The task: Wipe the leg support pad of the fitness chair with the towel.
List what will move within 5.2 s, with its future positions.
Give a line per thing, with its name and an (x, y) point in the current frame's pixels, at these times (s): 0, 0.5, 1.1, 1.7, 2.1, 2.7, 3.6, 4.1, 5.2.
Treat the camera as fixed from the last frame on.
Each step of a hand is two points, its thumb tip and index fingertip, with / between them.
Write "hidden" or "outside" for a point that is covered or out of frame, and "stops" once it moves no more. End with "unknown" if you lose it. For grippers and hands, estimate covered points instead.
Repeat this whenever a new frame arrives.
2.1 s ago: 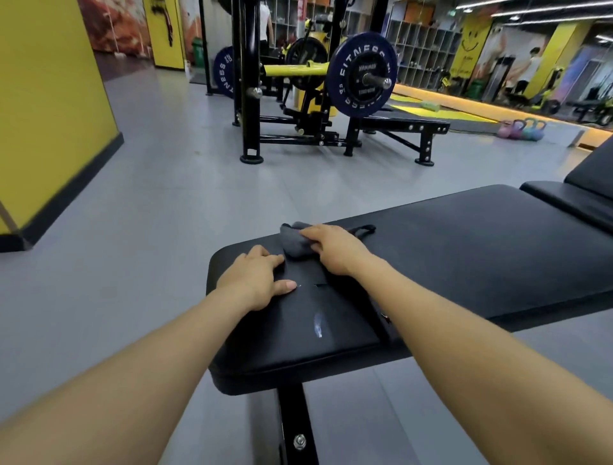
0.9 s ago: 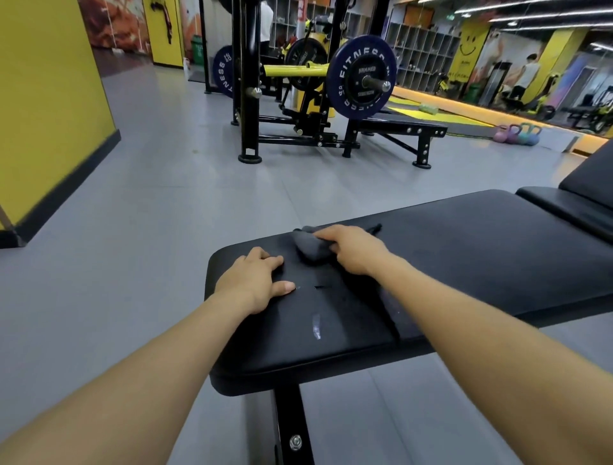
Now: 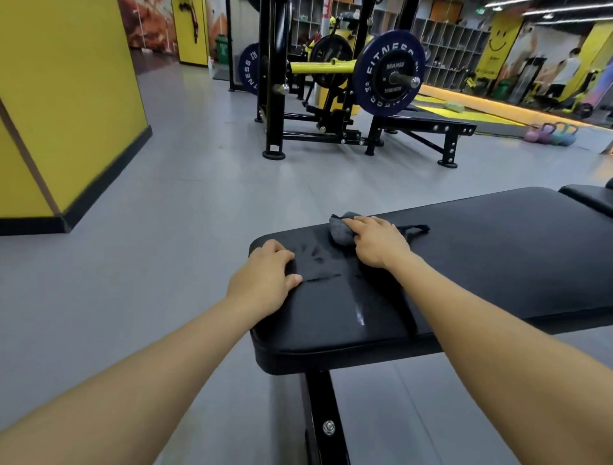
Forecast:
gray towel with purple lining: (348, 230) (309, 227) (285, 231) (278, 244) (271, 232) (260, 238) (291, 274) (305, 279) (409, 283)
left hand: (302, 270)/(293, 251) (286, 276)/(273, 259) (286, 276)/(275, 263) (286, 275)/(276, 264) (286, 276)/(275, 262) (253, 281)/(252, 271) (273, 295)/(268, 291) (269, 294)/(269, 291) (325, 290)/(326, 268)
right hand: (359, 234)/(345, 216) (318, 228)/(312, 222) (297, 232)/(288, 228) (294, 250)/(278, 229) (288, 237)/(276, 225) (280, 243)/(262, 230) (313, 278)/(291, 258) (314, 283)/(306, 258) (435, 287)/(418, 269)

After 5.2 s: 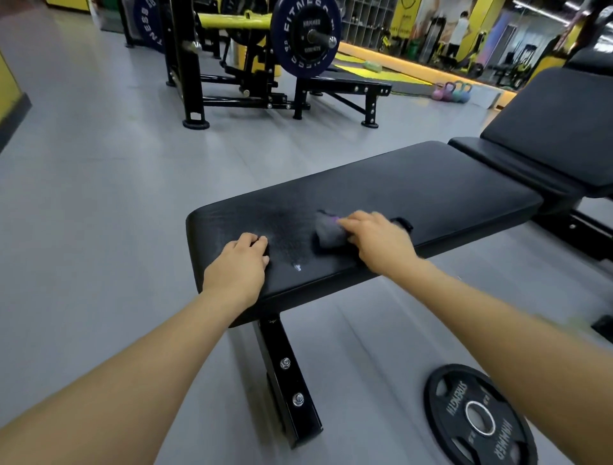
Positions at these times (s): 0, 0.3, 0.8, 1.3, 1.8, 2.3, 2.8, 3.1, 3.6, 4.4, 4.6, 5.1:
gray towel with purple lining: (335, 231) (342, 228) (334, 239) (332, 235) (328, 242) (311, 237) (298, 221) (227, 259) (219, 238) (337, 283) (390, 256) (396, 249)
left hand: (265, 248)/(264, 229) (265, 247)/(263, 230) (264, 247)/(264, 229) (263, 248)/(263, 231) (217, 288)/(213, 264) (215, 292)/(212, 270) (216, 290)/(213, 270) (217, 293)/(215, 276) (212, 298)/(206, 274) (252, 297)/(257, 271) (272, 290)/(278, 265) (374, 255)/(376, 238)
right hand: (355, 231)/(341, 219) (361, 233)/(350, 212) (350, 252)/(342, 229) (343, 243)/(343, 223) (344, 250)/(339, 229) (331, 245)/(315, 215) (314, 226)/(301, 206) (245, 261)/(220, 243) (233, 235)/(209, 224) (364, 285)/(329, 280) (412, 275)/(386, 243) (415, 268)/(395, 234)

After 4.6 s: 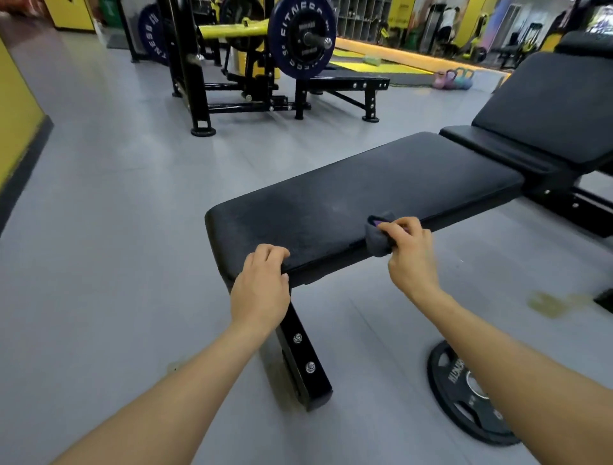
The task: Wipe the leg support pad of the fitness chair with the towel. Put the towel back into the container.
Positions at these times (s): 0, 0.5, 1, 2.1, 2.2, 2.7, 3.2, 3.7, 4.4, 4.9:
gray towel with purple lining: (381, 236) (389, 231) (460, 205) outside outside outside outside outside outside outside
left hand: (282, 267)/(285, 247) (367, 235)/(368, 220) (415, 223)/(413, 213) outside outside outside outside outside outside outside
right hand: (401, 251)/(378, 225) (406, 246)/(386, 217) (477, 226)/(461, 194) unknown

